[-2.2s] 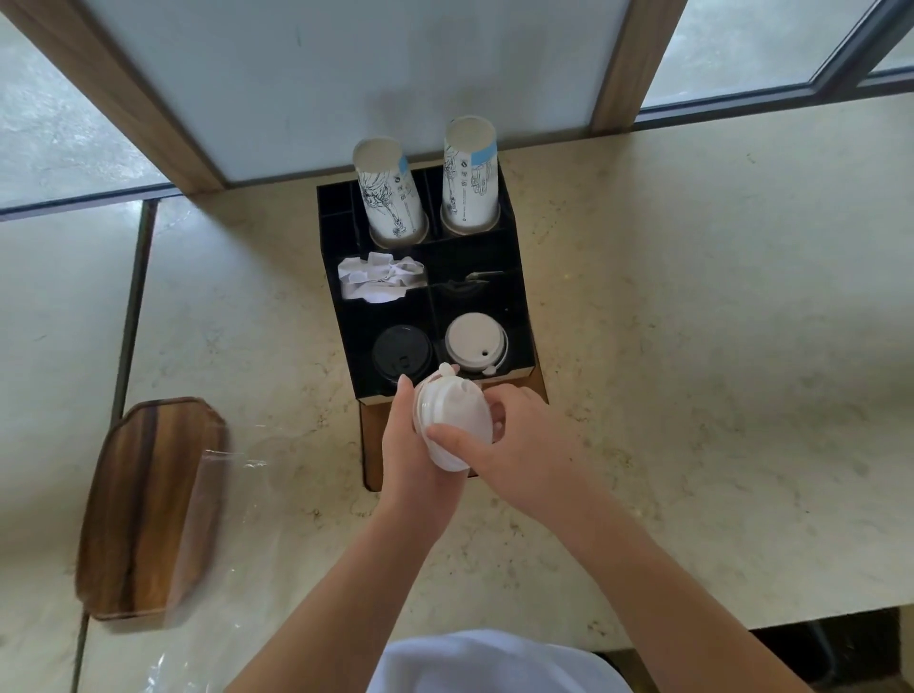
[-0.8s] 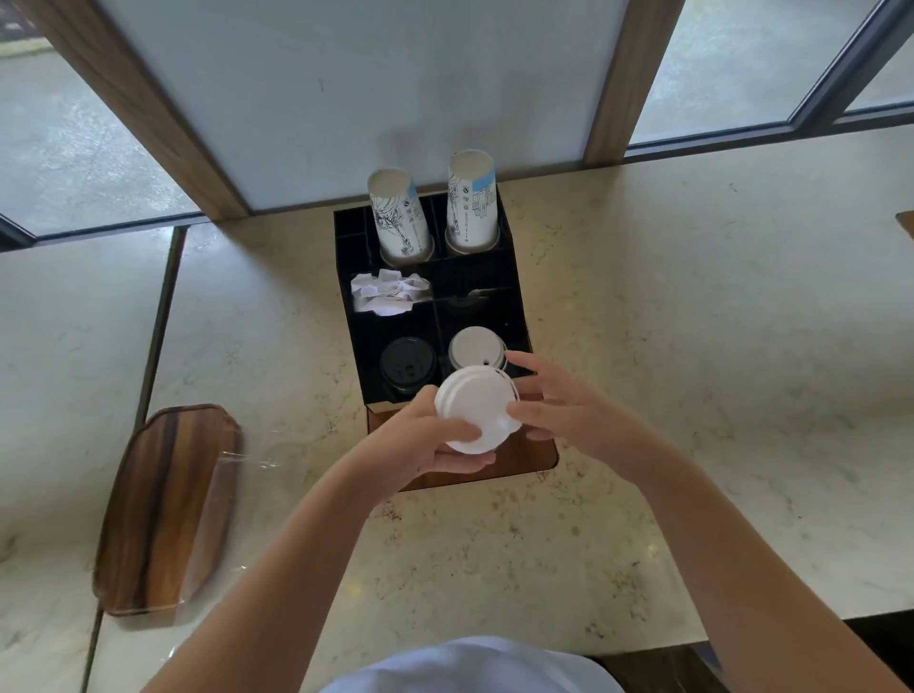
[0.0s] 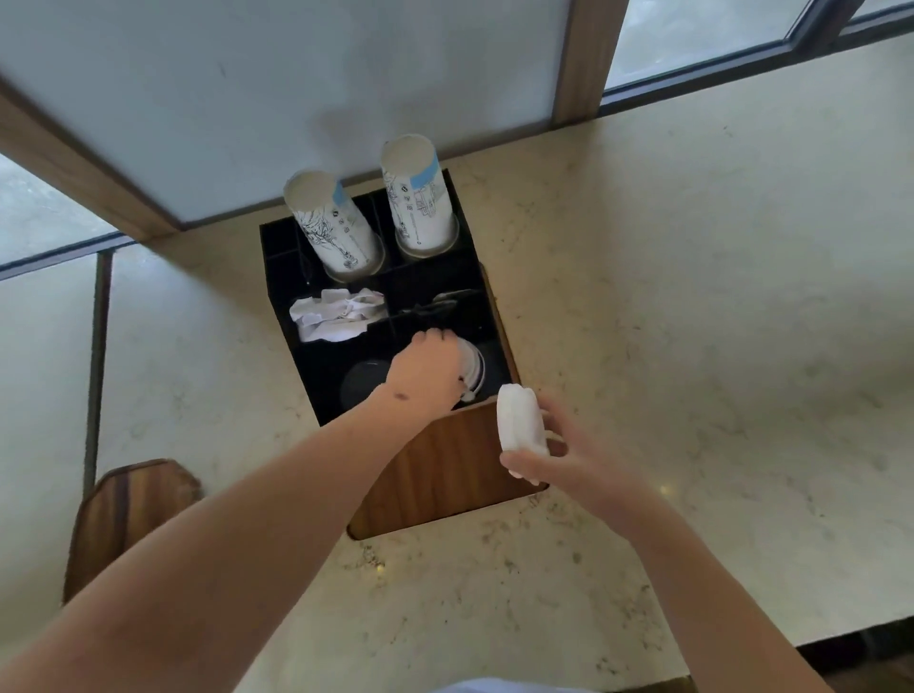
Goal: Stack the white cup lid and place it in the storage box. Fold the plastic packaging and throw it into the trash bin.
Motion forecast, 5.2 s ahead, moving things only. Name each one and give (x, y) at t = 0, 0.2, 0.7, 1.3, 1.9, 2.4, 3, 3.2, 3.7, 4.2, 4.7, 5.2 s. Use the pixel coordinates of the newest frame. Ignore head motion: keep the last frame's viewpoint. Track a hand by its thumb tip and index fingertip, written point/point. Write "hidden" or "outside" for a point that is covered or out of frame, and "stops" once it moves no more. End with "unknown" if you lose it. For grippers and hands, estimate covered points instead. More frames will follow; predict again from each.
stack of white cup lids: (521, 427) (516, 443) (505, 410) (454, 354) (460, 357) (461, 360) (462, 366) (464, 365) (464, 355) (457, 360) stops
clear plastic packaging sleeve: (184, 553) (184, 553) (184, 553) (184, 553) (184, 553) (184, 553) (184, 553) (184, 553) (184, 553) (184, 553) outside outside
left hand: (461, 379)/(446, 340) (455, 391)/(450, 331) (467, 361)/(463, 303) (421, 340)/(434, 348) (423, 320)/(440, 340) (425, 324)/(444, 341) (430, 325)/(448, 352) (433, 337)/(444, 354) (448, 370)/(432, 363) (435, 365)/(435, 340) outside outside
right hand: (500, 459)/(515, 391) (493, 474)/(515, 405) (476, 444)/(506, 380) (432, 381)/(479, 326) (469, 390)/(488, 335) (456, 385)/(473, 347) (479, 380)/(477, 357) (471, 386)/(483, 356) (467, 406)/(458, 357) (462, 386)/(463, 361) (337, 609)/(338, 607) (231, 675)/(246, 682)

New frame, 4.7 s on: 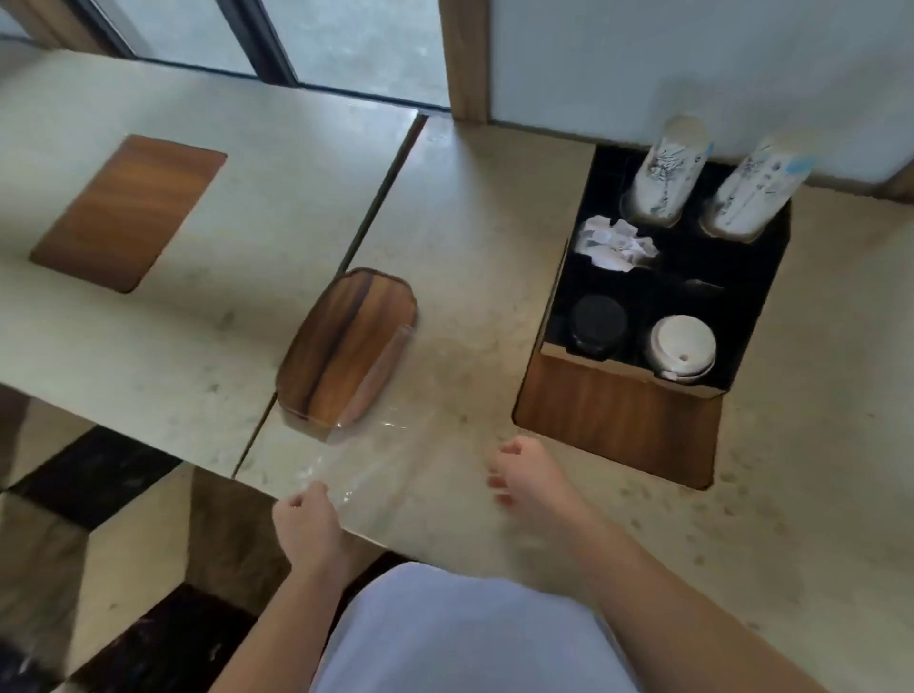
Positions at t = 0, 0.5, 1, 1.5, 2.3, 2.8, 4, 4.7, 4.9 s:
clear plastic packaging sleeve: (378, 450) (351, 448) (394, 449) (518, 455) (668, 516) (683, 479) (590, 535) (577, 554) (572, 555)
left hand: (324, 490)/(324, 504) (319, 485)/(325, 500) (358, 449)/(353, 451) (427, 409)/(432, 414) (620, 355)/(621, 366) (591, 343)/(582, 346) (558, 410)/(545, 389) (508, 600)/(500, 612) (508, 600)/(506, 610)
right hand: (490, 460)/(493, 459) (396, 453)/(403, 464) (464, 410)/(461, 428) (584, 485)/(556, 524) (625, 441)/(640, 446) (653, 487)/(651, 488) (641, 441)/(659, 425) (540, 473)/(537, 432) (540, 472)/(539, 434)

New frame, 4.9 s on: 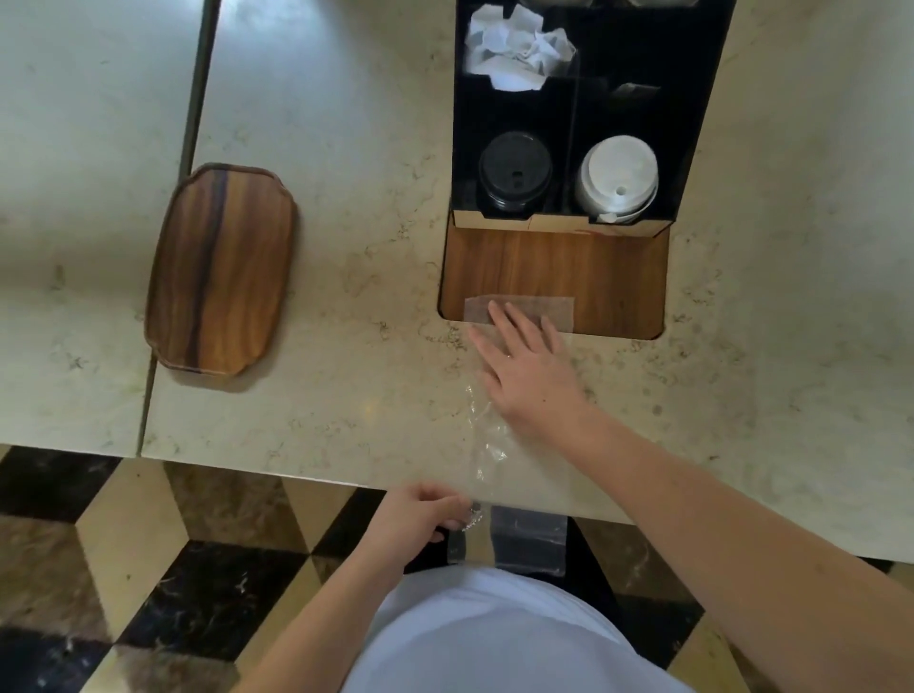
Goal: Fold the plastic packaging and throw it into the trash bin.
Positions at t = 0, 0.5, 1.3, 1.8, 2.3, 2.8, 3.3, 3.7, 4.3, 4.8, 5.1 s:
clear plastic packaging sleeve: (517, 450) (511, 430) (511, 428) (514, 428) (507, 433) (503, 436) (509, 437) (508, 442) stops
left hand: (470, 500)/(469, 509) (461, 367)/(449, 364) (477, 307)/(489, 306) (502, 309)/(493, 298) (484, 325)/(499, 322) (489, 320)/(484, 310) (482, 320)/(482, 329) (471, 353)/(475, 346) (482, 330)/(485, 334) (470, 360)/(476, 356) (478, 348)/(478, 353)
right hand: (482, 364)/(475, 322) (543, 309)/(559, 272) (575, 321)/(570, 324) (562, 324)/(557, 311) (578, 327)/(578, 332) (554, 324)/(563, 324) (572, 340)/(571, 344) (572, 358)/(568, 358) (560, 350)/(562, 350) (572, 369)/(565, 369) (559, 363)/(565, 367)

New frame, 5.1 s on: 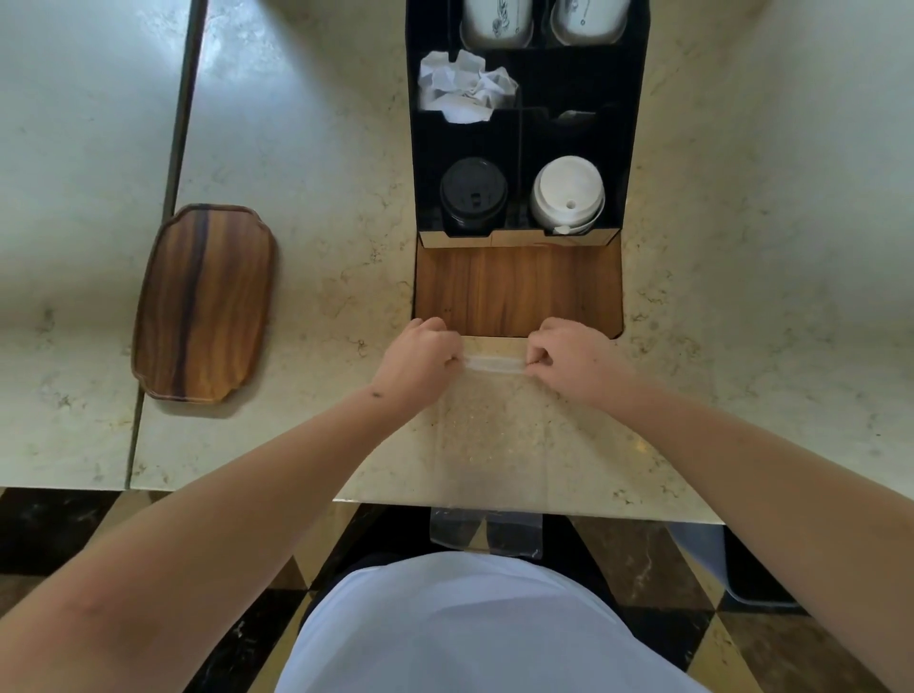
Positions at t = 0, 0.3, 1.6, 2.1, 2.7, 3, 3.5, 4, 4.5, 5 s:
clear plastic packaging sleeve: (490, 450) (491, 447) (494, 441) (492, 440) (493, 438) (496, 430) (494, 434) stops
left hand: (452, 357)/(452, 362) (453, 357)/(457, 362) (439, 385)/(446, 388) (460, 367)/(457, 357) (464, 383)/(469, 385) (460, 382)/(456, 391) (458, 398)/(456, 399) (454, 403)/(450, 409) (455, 410)/(447, 410) (446, 417)/(443, 422)
right hand: (529, 366)/(534, 369) (535, 369)/(535, 371) (544, 385)/(547, 391) (536, 399)/(541, 404) (531, 389)/(532, 394) (552, 396)/(545, 402) (532, 406)/(535, 408) (552, 402)/(548, 410) (532, 417)/(540, 420) (552, 416)/(556, 428)

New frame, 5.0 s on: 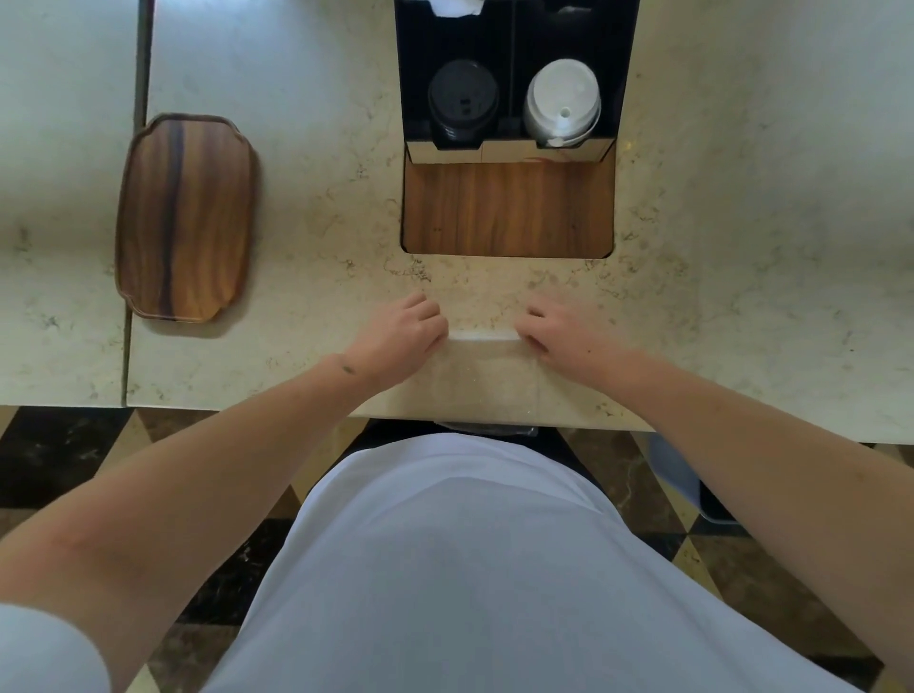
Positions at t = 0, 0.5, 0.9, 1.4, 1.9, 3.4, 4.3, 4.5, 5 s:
clear plastic packaging sleeve: (483, 357) (481, 361) (482, 360) (479, 365) (475, 364) (478, 364) (480, 373) stops
left hand: (436, 335)/(433, 340) (443, 350)/(436, 349) (442, 341)/(444, 341) (434, 355)/(431, 358) (432, 351)/(435, 348) (427, 354)/(428, 357) (436, 359)/(436, 366) (445, 379)/(441, 372) (445, 362)/(448, 357)
right hand: (540, 334)/(543, 344) (525, 350)/(533, 353) (522, 345)/(516, 348) (530, 363)/(534, 370) (516, 359)/(516, 357) (535, 368)/(537, 375) (526, 374)/(527, 379) (518, 386)/(527, 387) (513, 377)/(515, 376)

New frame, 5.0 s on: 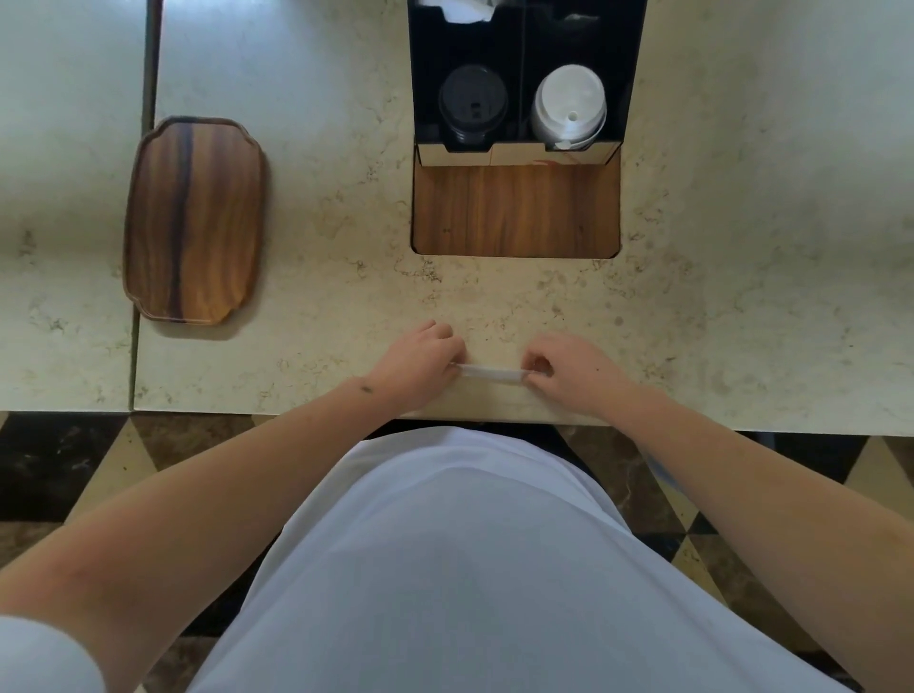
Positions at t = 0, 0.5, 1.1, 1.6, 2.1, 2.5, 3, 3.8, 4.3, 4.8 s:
clear plastic packaging sleeve: (493, 374) (494, 381) (479, 357) (491, 331) (501, 306) (500, 289) (519, 281) (735, 320) (819, 487) (850, 538)
left hand: (456, 361)/(459, 356) (446, 384)/(448, 380) (455, 353)/(457, 357) (464, 325)/(475, 335) (486, 302)/(485, 314) (475, 274)/(474, 293) (474, 266)/(466, 283) (696, 285)/(688, 299) (810, 422)/(799, 436) (882, 461)/(865, 466)
right hand: (524, 375)/(526, 374) (536, 390)/(537, 387) (473, 360)/(484, 364) (504, 336)/(511, 348) (491, 308)/(498, 317) (518, 289)/(526, 320) (563, 286)/(566, 317) (778, 360)/(755, 368) (842, 535)/(822, 526) (862, 587)/(852, 577)

